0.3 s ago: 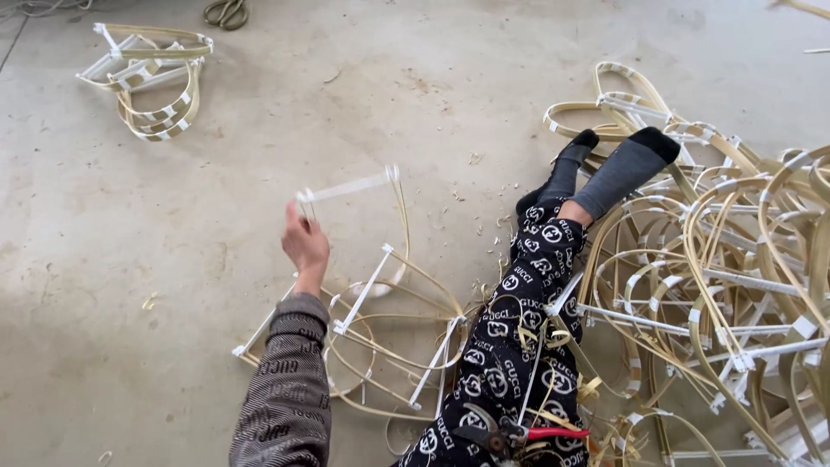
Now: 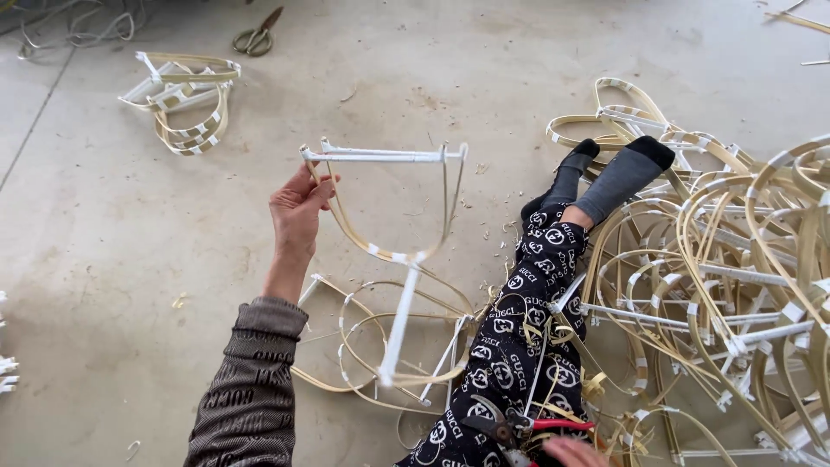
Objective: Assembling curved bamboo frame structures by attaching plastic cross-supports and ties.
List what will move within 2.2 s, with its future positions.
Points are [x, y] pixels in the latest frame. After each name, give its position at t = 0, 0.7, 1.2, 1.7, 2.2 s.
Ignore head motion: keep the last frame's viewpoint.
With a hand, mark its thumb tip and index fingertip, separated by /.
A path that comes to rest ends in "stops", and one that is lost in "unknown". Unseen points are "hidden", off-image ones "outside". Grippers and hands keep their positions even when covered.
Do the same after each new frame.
curved bamboo frame with white plastic cross-supports: [389, 233] outside outside outside outside
red-handled pruning shears: [517, 431] [557, 449] outside outside outside
left hand: [327, 183]/[316, 155] [470, 427]/[489, 411] outside/[538, 458] [453, 457]/[462, 397] [583, 466]/[594, 456]

